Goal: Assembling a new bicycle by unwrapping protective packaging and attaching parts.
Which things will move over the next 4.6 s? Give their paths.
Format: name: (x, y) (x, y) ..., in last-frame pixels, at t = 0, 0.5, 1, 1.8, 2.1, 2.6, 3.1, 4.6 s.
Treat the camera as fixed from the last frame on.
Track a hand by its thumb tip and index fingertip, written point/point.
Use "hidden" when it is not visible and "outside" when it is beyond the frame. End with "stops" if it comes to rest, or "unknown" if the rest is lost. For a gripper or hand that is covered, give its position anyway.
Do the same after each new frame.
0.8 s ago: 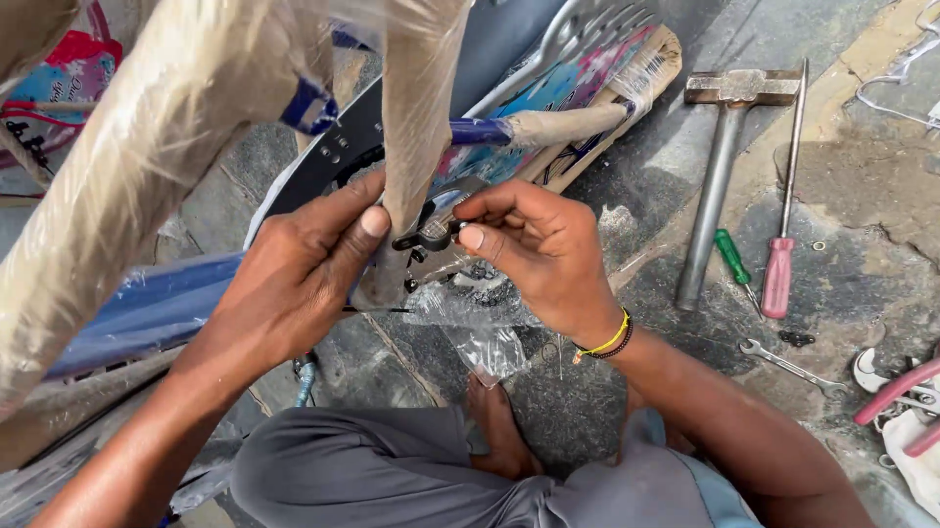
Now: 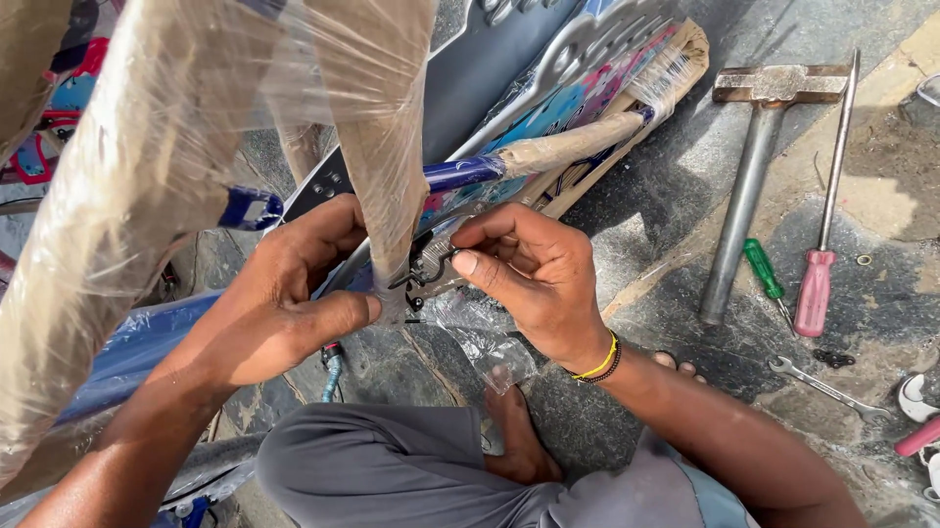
black brake lever with clamp: (430, 260) (428, 275) (399, 273) (418, 252) (410, 260) (421, 236) (424, 224) (411, 246)
left hand: (368, 311)/(409, 230) (364, 300)/(406, 233) (340, 294)/(370, 240) (427, 293)/(408, 213) (412, 307)/(406, 212) (352, 217)/(378, 165) (424, 259)/(409, 186) (422, 280)/(404, 262)
right hand: (461, 262)/(462, 244) (461, 278)/(462, 260) (428, 257)/(430, 233) (442, 248)/(446, 229) (431, 263)/(436, 245) (446, 242)/(451, 221) (436, 232)/(441, 210) (431, 227)/(439, 223)

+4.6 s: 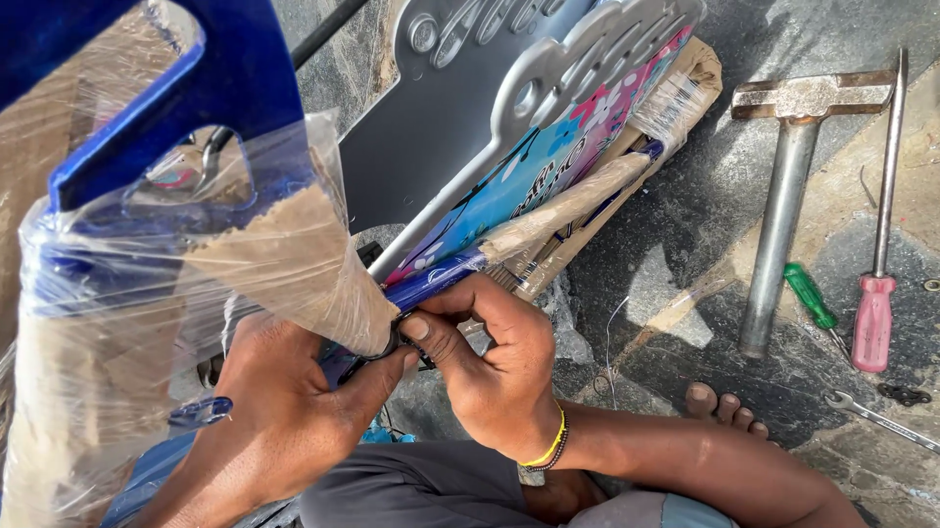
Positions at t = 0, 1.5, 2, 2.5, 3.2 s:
black brake lever with clamp: (394, 337) (425, 221) (445, 203) (464, 185) (406, 290)
red-handled screwdriver: hidden outside outside outside (515, 419)
left hand: (408, 367)/(393, 346) (417, 279)/(407, 244) (628, 361)/(613, 354) (463, 290)/(452, 257) (375, 318)/(366, 261)
right hand: (408, 322)/(417, 314) (558, 346)/(575, 325) outside outside (505, 460)/(511, 428)

